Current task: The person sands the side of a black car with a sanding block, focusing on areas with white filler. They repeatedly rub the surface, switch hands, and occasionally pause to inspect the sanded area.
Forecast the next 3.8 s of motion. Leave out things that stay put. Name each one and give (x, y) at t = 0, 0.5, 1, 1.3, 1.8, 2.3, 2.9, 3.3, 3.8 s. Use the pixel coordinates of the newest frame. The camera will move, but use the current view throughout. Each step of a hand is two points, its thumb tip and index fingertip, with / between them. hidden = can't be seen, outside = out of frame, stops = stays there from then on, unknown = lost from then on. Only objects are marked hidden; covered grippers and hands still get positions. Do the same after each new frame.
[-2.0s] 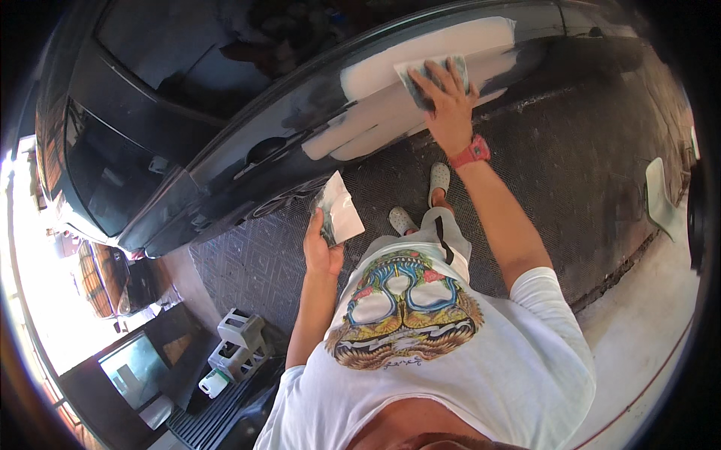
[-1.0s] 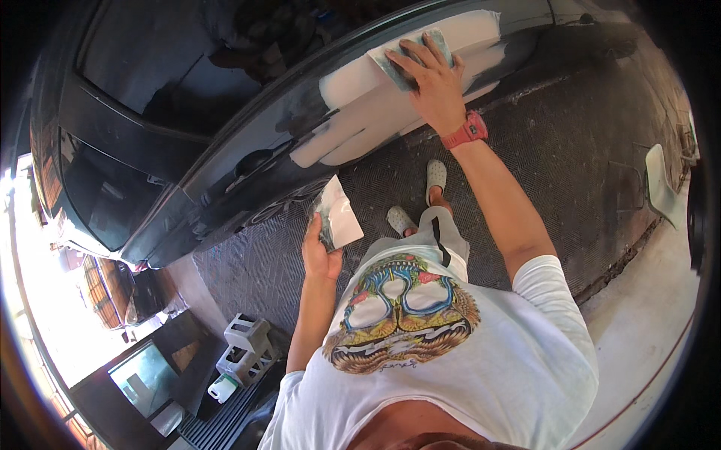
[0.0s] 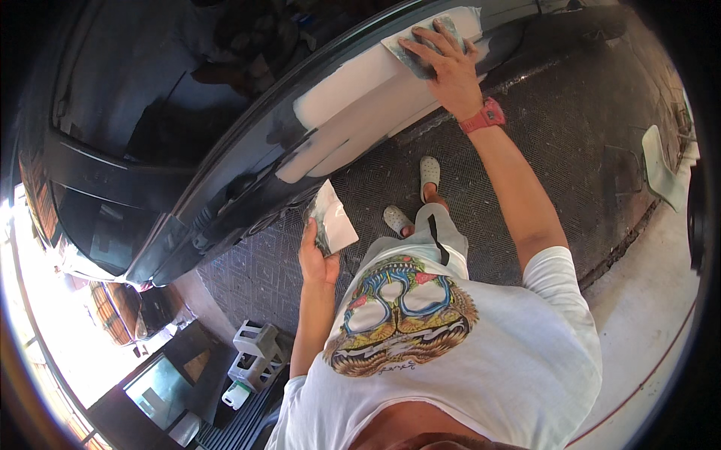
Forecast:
gray metal filler spreader: (426, 47) (435, 70) (418, 84) (457, 64) (454, 40) (452, 36) (472, 56) (466, 43) (471, 111)
metal plate coated with pink filler: (331, 219) (332, 215) (333, 216) (334, 215) (336, 211) (338, 208) (338, 208) (339, 209) (346, 196)
left hand: (309, 220)/(320, 210) (310, 216)/(322, 207) (311, 215)/(322, 206) (312, 213)/(324, 205) (314, 209)/(324, 201) (315, 205)/(325, 197) (315, 205)/(326, 197) (315, 206)/(327, 198) (320, 194)/(326, 181)
right hand: (435, 67)/(404, 44) (436, 87)/(414, 63) (424, 102)/(398, 81) (461, 85)/(437, 57) (459, 65)/(433, 41) (462, 60)/(435, 32) (478, 76)/(454, 47) (482, 65)/(454, 37) (467, 138)/(462, 99)

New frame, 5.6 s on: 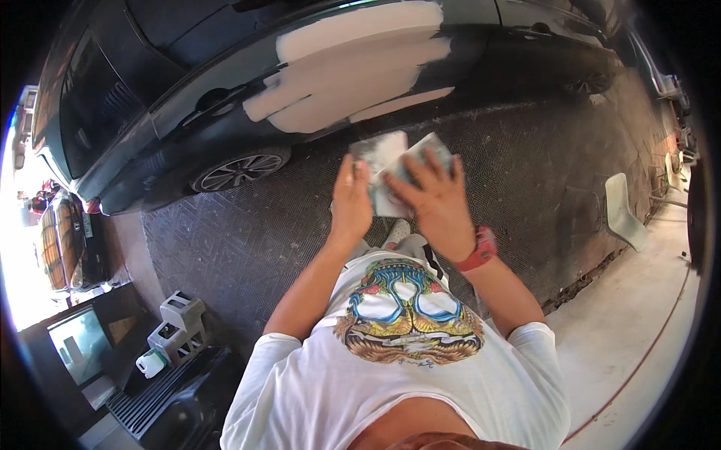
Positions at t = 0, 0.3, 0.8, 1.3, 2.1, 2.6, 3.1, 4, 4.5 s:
gray metal filler spreader: (419, 169) (382, 208) (403, 192) (301, 255) (327, 247) (371, 159) (362, 148) (345, 161) (351, 158)
metal plate coated with pink filler: (380, 171) (337, 175) (298, 186) (269, 205) (316, 185) (341, 171) (338, 158) (330, 160) (337, 157)
left hand: (362, 161)/(350, 153) (317, 175)/(327, 162) (278, 181)/(290, 172) (252, 197)/(264, 194) (302, 175)/(312, 175) (331, 161)/(336, 161) (327, 153)/(333, 149) (322, 159)/(324, 154) (325, 154)/(328, 147)
right hand: (414, 197)/(393, 177) (397, 241)/(362, 229) (398, 205)/(404, 192) (299, 257)/(304, 263) (332, 246)/(320, 269) (373, 167)/(378, 160) (363, 148)/(363, 140) (349, 174)/(334, 168) (358, 173)/(345, 161)

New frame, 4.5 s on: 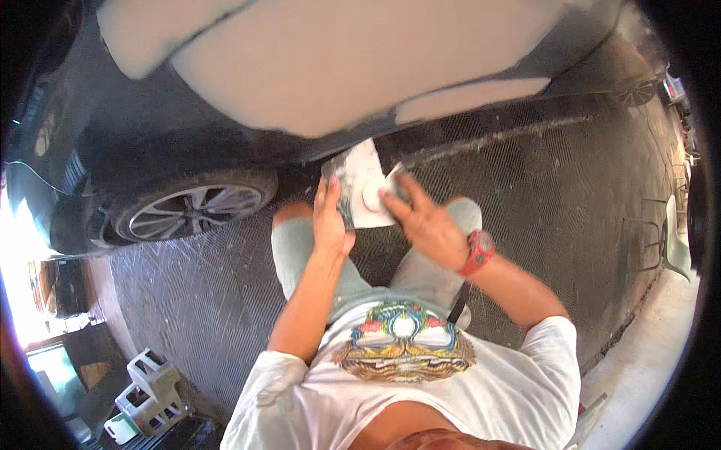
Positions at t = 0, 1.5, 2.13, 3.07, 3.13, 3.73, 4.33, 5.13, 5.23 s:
gray metal filler spreader: (394, 189) outside outside hidden hidden outside outside outside outside
metal plate coated with pink filler: (358, 187) (339, 216) (325, 215) stops
left hand: (333, 180)/(340, 167) (326, 207)/(334, 204) (313, 208)/(324, 204) stops
right hand: (409, 223)/(380, 196) outside unknown

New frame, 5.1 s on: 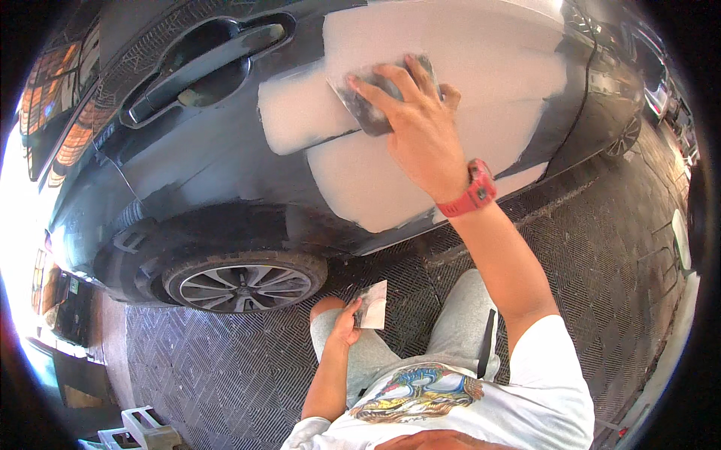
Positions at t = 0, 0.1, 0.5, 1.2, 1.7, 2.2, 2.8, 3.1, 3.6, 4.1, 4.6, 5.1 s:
gray metal filler spreader: (385, 94) (398, 104) (459, 42) (466, 66) (440, 60) (466, 38) (429, 31) (415, 28) (416, 20) (403, 92) (389, 43) (385, 105)
right hand: (402, 114)/(360, 84) (424, 120)/(380, 89) (465, 67)/(442, 25) (480, 98)/(450, 52) (449, 86)/(424, 45) (480, 67)/(457, 23) (443, 62)/(415, 19) (431, 55)/(400, 6) (438, 52)/(407, 2) (414, 114)/(384, 75) (397, 70)/(367, 28) (406, 122)/(367, 87)

